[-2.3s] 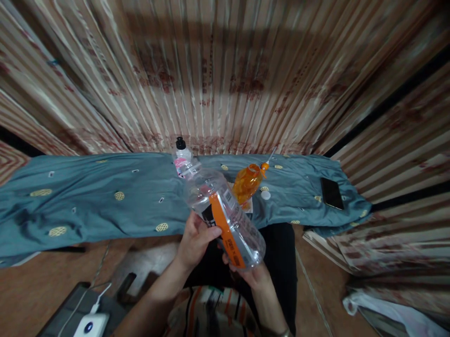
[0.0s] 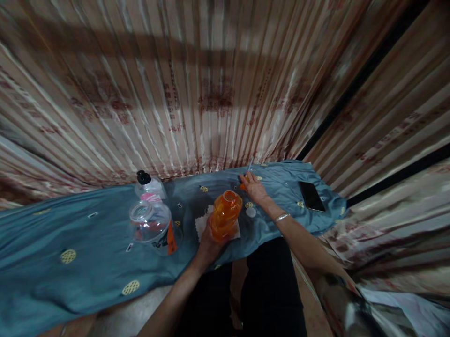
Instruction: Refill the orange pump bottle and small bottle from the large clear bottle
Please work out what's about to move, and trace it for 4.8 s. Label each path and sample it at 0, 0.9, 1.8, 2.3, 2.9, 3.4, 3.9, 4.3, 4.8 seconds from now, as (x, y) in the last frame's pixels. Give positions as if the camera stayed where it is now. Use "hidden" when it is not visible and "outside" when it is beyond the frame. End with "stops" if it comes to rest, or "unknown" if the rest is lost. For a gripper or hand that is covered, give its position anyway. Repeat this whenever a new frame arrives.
orange pump head with tube: hidden outside (239, 187) (232, 192) (231, 191) (231, 190) (229, 191) stops

